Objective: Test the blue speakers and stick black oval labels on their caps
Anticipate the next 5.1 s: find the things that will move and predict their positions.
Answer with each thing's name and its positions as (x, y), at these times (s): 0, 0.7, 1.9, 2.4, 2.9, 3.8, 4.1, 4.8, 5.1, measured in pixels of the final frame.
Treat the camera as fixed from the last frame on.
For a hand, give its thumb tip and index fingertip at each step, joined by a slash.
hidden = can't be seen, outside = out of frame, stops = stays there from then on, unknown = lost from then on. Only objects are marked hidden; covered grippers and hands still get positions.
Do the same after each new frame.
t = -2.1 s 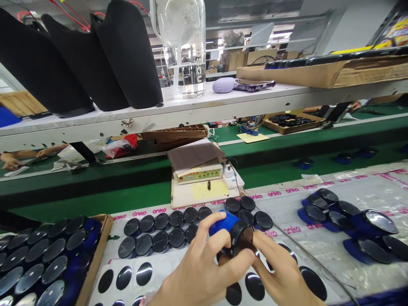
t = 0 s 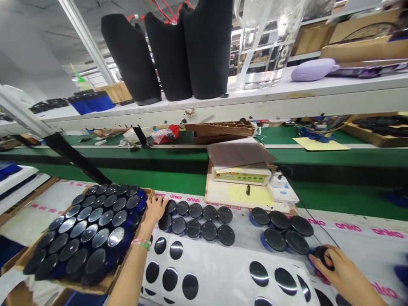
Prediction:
blue speaker with black cap: (321, 258) (280, 264) (213, 216) hidden hidden hidden hidden hidden hidden
blue speaker with black cap: (273, 241) hidden (272, 238) (273, 242) (282, 252) (270, 218) hidden hidden hidden
blue speaker with black cap: (296, 243) (296, 243) (296, 243) (296, 243) (296, 243) (314, 250) (323, 256) (298, 253) (250, 211)
left hand: (166, 199)/(163, 195) (294, 294)/(280, 238) (217, 216)/(214, 204) (267, 229)/(264, 214) (284, 274)/(288, 233) (286, 236)/(289, 215) (297, 256)/(307, 226) (288, 263)/(286, 228) (250, 216)/(248, 202)
right hand: (312, 255)/(326, 261) (290, 266)/(311, 282) (274, 248)/(279, 249) (276, 250)/(275, 244) (290, 258)/(296, 262) (298, 242)/(306, 246) (316, 251)/(322, 257) (290, 243)/(293, 238) (306, 254)/(320, 260)

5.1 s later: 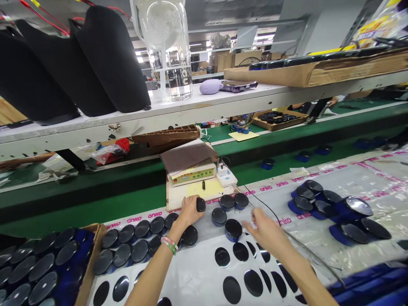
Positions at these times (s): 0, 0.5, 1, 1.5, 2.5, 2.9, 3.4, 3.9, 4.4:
blue speaker with black cap: (227, 202) (227, 202) (227, 202) (229, 201) (227, 199) (237, 202) (246, 223) (234, 227) (207, 228)
blue speaker with black cap: (233, 230) (252, 219) (252, 217) (250, 215) hidden hidden hidden (257, 219) (257, 219)
blue speaker with black cap: (219, 217) (228, 219) (236, 219) stops
left hand: (205, 208)/(202, 197) (230, 226)/(228, 211) (211, 213)/(209, 201) (226, 216)/(232, 196) (232, 204)/(226, 185) (243, 213)/(230, 183) (243, 233)/(245, 200) (232, 238)/(229, 210) (210, 238)/(210, 216)
right hand: (243, 221)/(251, 221) (249, 223)/(253, 222) (256, 221)/(261, 220) (250, 220)/(253, 217) (243, 208)/(247, 208) (247, 204)/(255, 208) (249, 218)/(263, 224) (238, 220)/(250, 224) (263, 220)/(269, 220)

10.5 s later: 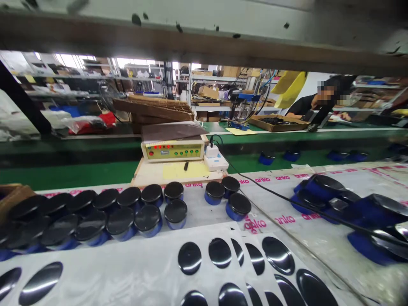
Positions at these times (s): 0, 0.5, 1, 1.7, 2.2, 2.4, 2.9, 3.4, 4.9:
blue speaker with black cap: (238, 207) (230, 203) (220, 201) (177, 213) hidden hidden hidden hidden hidden
blue speaker with black cap: (214, 193) (214, 193) (210, 192) (201, 189) (200, 184) (199, 187) (199, 187) (199, 187) hidden
blue speaker with black cap: hidden hidden hidden (249, 204) (249, 204) (245, 202) (268, 206) (278, 195) (239, 187)

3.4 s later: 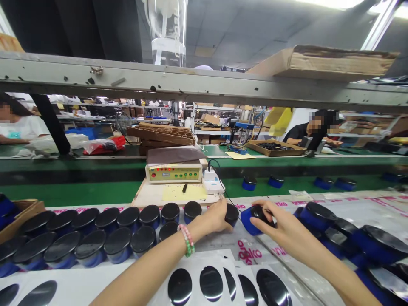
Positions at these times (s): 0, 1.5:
blue speaker with black cap: (255, 219) (227, 211)
right hand: (252, 217)/(256, 214) (227, 208)/(233, 206)

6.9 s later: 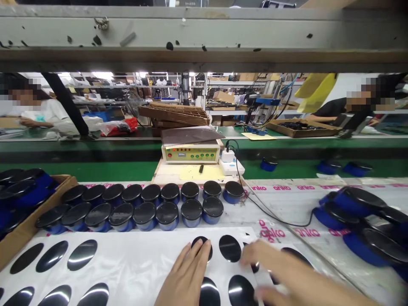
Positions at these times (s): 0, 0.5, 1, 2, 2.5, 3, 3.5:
blue speaker with black cap: (233, 192) (233, 192) (233, 192) (242, 195) stops
black oval label: (241, 291) (254, 248) (265, 209) (249, 179) (260, 149) (302, 172) (260, 187)
blue speaker with black cap: (269, 164) (269, 164) (269, 164) (269, 164) (259, 159) (306, 184) (315, 185)
left hand: (211, 292)/(210, 245) (199, 273)/(208, 245) (210, 278)/(213, 235) (246, 208)/(240, 187) (239, 205)/(244, 189) (234, 205)/(243, 189) (244, 210)/(244, 178)

